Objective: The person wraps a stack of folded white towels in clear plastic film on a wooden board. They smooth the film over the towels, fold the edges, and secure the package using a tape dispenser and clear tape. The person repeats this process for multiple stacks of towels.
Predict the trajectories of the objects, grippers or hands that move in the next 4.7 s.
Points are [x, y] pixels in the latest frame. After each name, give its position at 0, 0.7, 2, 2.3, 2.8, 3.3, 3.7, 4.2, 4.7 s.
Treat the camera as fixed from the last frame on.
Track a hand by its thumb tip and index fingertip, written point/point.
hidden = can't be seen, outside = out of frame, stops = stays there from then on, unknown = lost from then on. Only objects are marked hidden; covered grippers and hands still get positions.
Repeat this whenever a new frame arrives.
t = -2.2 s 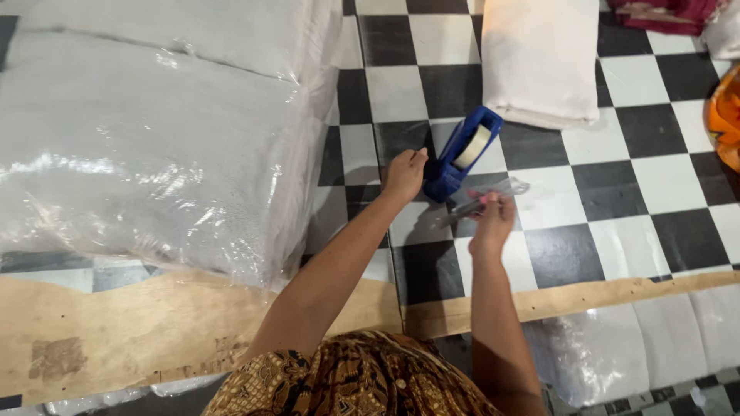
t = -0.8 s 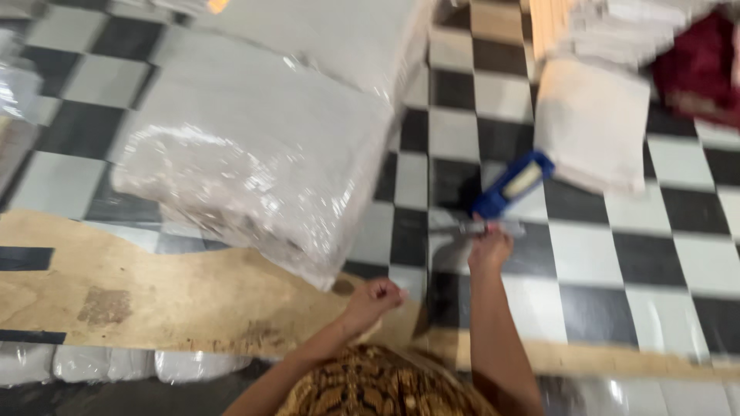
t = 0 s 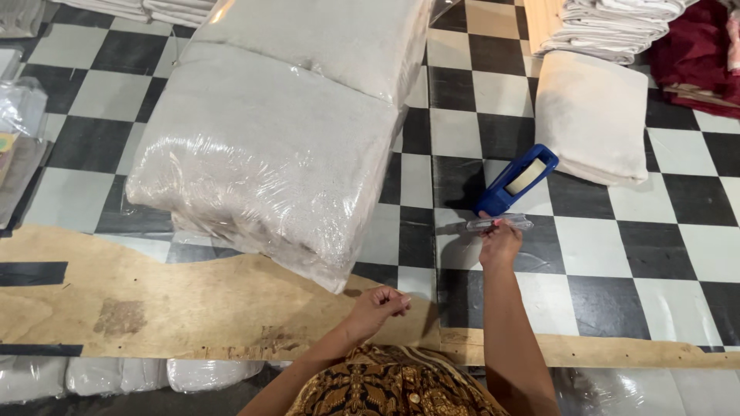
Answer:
clear and pink utility knife: [490, 224] [595, 176] [565, 136] [563, 144] stops
strip of clear tape: [406, 302] [411, 269] [460, 239] [468, 188] [425, 207] [262, 350] [285, 345] [301, 343] [300, 347]
left hand: [408, 300]/[401, 310] [405, 282]/[399, 291] [435, 247]/[423, 259] [419, 204]/[406, 215] [358, 223]/[345, 248] [255, 353]/[246, 363] [286, 346]/[285, 351] [302, 341]/[298, 344] [300, 343]/[296, 348]
right hand: [500, 219]/[501, 221] [575, 179]/[586, 177] [567, 134]/[572, 134] [541, 178]/[536, 174] [447, 209]/[389, 227] [425, 171]/[416, 166] [321, 180]/[314, 165] [314, 203]/[306, 160] [321, 188]/[335, 190]

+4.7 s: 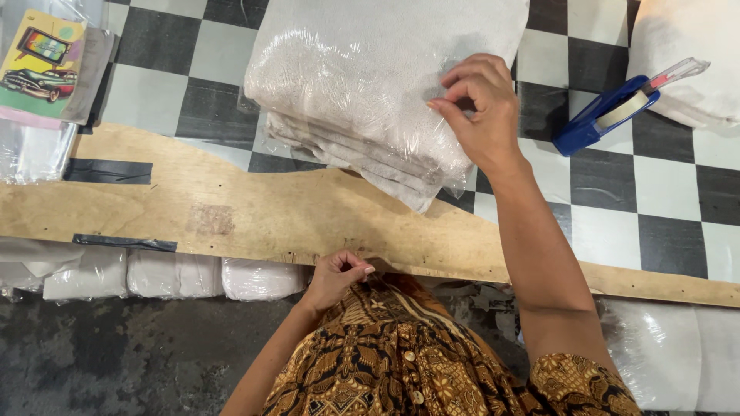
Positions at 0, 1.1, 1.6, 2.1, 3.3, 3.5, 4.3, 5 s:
plastic-wrapped package of white towels: [387, 58] [387, 58] [387, 58] [387, 58] [387, 58] [387, 58] outside outside
strip of clear tape: [368, 272] [373, 267] [375, 269] [370, 279] [381, 259] [383, 258] [386, 249] [387, 248]
left hand: [368, 268]/[364, 272] [372, 264]/[366, 268] [373, 266]/[367, 270] [369, 276]/[362, 278] [380, 258]/[375, 261] [382, 255]/[376, 259] [385, 246]/[379, 249] [385, 244]/[379, 248]
right hand: [428, 101]/[446, 103] [441, 107]/[447, 102] [447, 137]/[454, 133] [451, 153]/[454, 146] [509, 131]/[513, 118] [458, 190]/[475, 170] [419, 193]/[411, 192] [420, 193]/[416, 197]

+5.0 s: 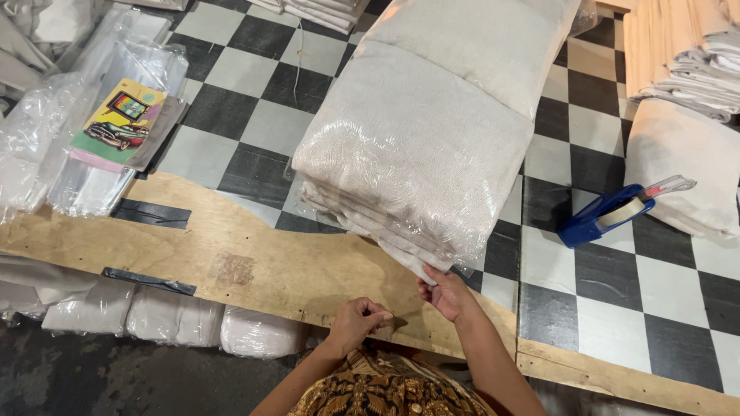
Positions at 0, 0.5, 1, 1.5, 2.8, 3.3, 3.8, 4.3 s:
plastic-wrapped package of white towels: [439, 98] [437, 95] [449, 78] [449, 74] [442, 81] [447, 75] [443, 75] [463, 88]
strip of clear tape: [390, 318] [390, 320] [392, 314] [390, 312] [404, 296] hidden hidden hidden
left hand: [388, 313]/[382, 317] [387, 313]/[381, 316] [388, 306]/[380, 309] [388, 309]/[381, 312] [406, 297]/[397, 299] [414, 267]/[412, 268] [399, 242]/[406, 246] [297, 239]/[300, 245]
right hand: [425, 267]/[421, 271] [426, 267]/[423, 272] [427, 264]/[423, 272] [460, 255]/[430, 263] [452, 257]/[436, 267] [454, 258]/[440, 269] [453, 261]/[441, 274] [474, 278]/[455, 285]

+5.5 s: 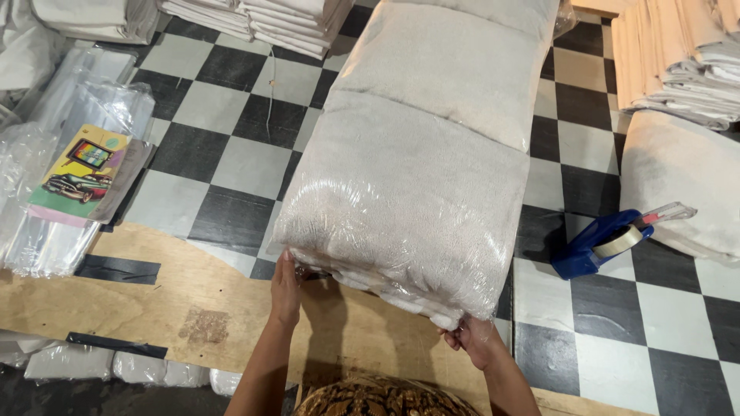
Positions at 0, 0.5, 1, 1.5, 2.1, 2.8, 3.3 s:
plastic-wrapped package of white towels: [422, 133] [426, 128] [437, 126] [435, 125] [436, 129] [434, 140] [439, 143]
left hand: [286, 255]/[291, 246] [293, 263]/[300, 259] [270, 250]/[283, 238] [287, 247]/[301, 232] [295, 258]/[303, 242] [315, 259]/[308, 226] [259, 229]/[288, 198]
right hand: [463, 300]/[443, 315] [474, 297]/[453, 313] [499, 293]/[490, 288] [487, 282]/[481, 275] [493, 287]/[489, 280] [540, 279]/[537, 242] [620, 255]/[577, 218]

